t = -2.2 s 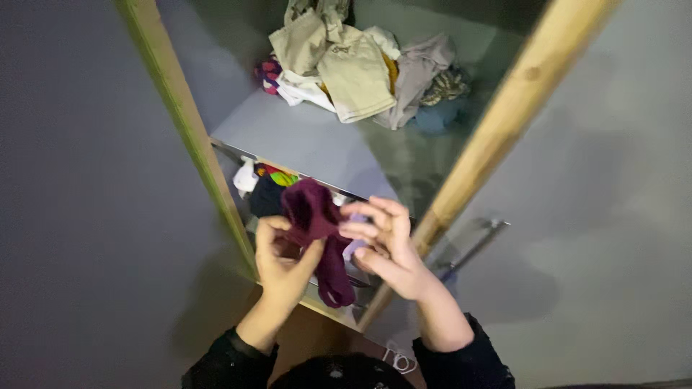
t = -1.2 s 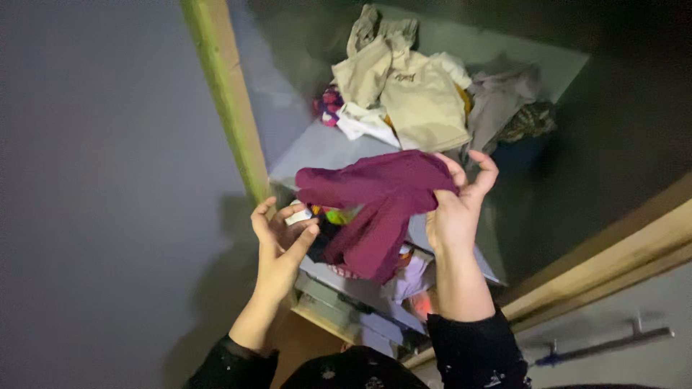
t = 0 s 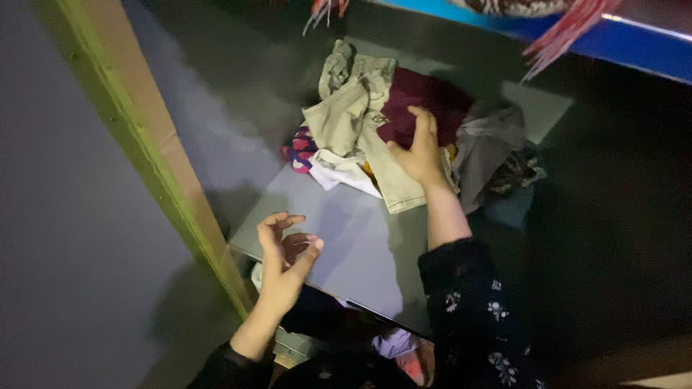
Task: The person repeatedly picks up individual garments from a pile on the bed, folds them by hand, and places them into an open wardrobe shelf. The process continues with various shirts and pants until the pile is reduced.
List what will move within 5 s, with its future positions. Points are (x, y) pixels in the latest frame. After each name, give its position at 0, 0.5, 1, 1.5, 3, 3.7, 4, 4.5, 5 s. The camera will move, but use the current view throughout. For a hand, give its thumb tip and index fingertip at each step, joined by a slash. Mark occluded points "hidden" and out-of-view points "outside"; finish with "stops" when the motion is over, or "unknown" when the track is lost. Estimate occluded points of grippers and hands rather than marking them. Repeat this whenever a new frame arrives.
left hand: (317, 246)/(288, 218) (332, 276)/(308, 246) (369, 335)/(364, 294) outside/(438, 381) unknown
right hand: (390, 145)/(411, 106) (380, 236)/(399, 198) (408, 346)/(441, 322) outside unknown

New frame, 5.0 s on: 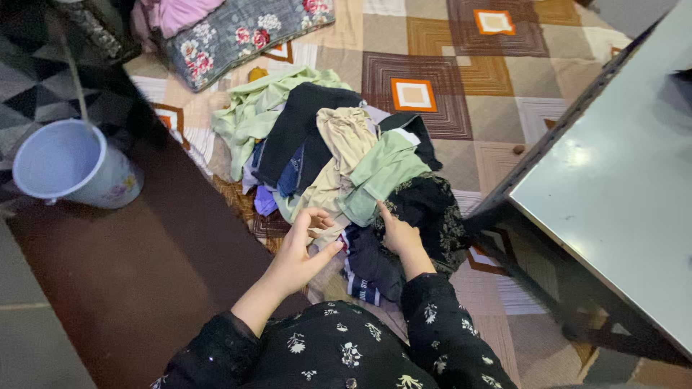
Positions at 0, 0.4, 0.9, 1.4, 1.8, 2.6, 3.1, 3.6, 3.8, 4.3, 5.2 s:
black garment with gold pattern: (427, 216) (427, 213) (298, 228) outside outside outside hidden hidden hidden hidden hidden
left hand: (337, 246)/(326, 217) (326, 251)/(312, 222) (251, 281)/(210, 256) outside outside unknown
right hand: (389, 237)/(379, 201) (389, 192)/(397, 171) (258, 222)/(263, 202) outside outside outside unknown

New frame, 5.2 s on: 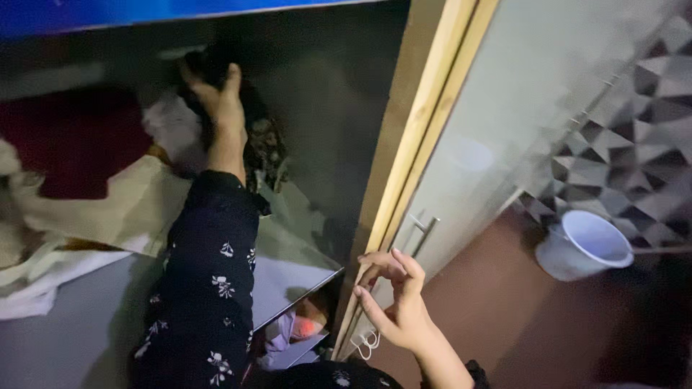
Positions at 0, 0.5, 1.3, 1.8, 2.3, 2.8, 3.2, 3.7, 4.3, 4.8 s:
black garment with gold pattern: (240, 119) (225, 108) stops
left hand: (233, 70)/(182, 68) (289, 125)/(250, 120) outside outside outside outside outside outside outside outside
right hand: (360, 292)/(395, 250) (412, 314)/(468, 280) outside outside outside outside outside outside outside outside

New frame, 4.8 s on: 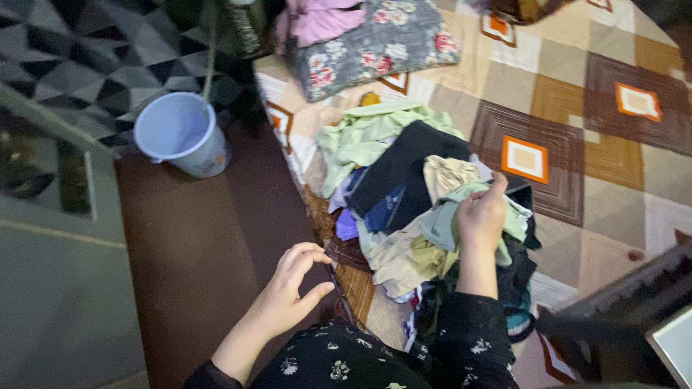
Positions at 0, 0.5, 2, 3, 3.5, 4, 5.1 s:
sage green garment: (465, 218) (304, 251) outside hidden hidden hidden hidden
left hand: (330, 288)/(326, 263) (222, 368)/(207, 343) unknown
right hand: (473, 200)/(494, 174) (307, 228)/(313, 191) outside unknown

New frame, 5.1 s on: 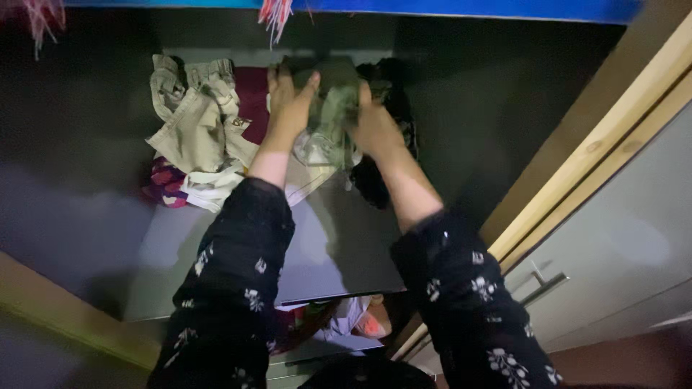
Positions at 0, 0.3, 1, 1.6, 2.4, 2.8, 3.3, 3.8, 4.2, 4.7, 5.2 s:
sage green garment: (327, 110) (311, 102) outside stops
left hand: (318, 79)/(291, 60) (322, 99)/(292, 74) (454, 327)/(434, 300) outside outside outside unknown
right hand: (345, 127)/(367, 81) (324, 157)/(348, 111) (467, 316)/(505, 293) outside outside unknown

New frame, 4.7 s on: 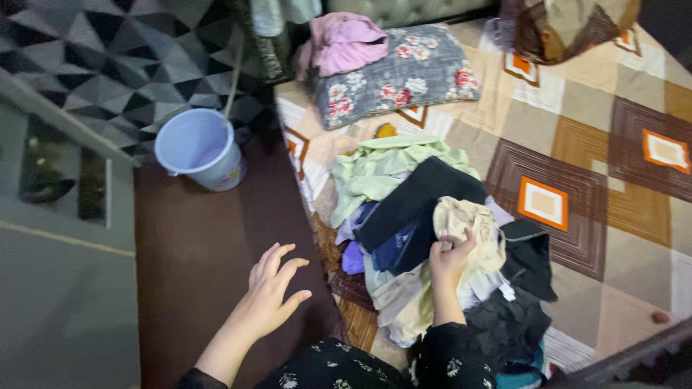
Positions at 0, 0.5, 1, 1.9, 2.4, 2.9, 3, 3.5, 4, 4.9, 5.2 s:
cream beige garment: (446, 259) (310, 252) outside outside hidden hidden hidden hidden hidden hidden hidden
left hand: (308, 295)/(305, 263) (198, 366)/(183, 333) outside unknown
right hand: (440, 243)/(467, 230) (307, 230)/(330, 208) outside outside outside unknown

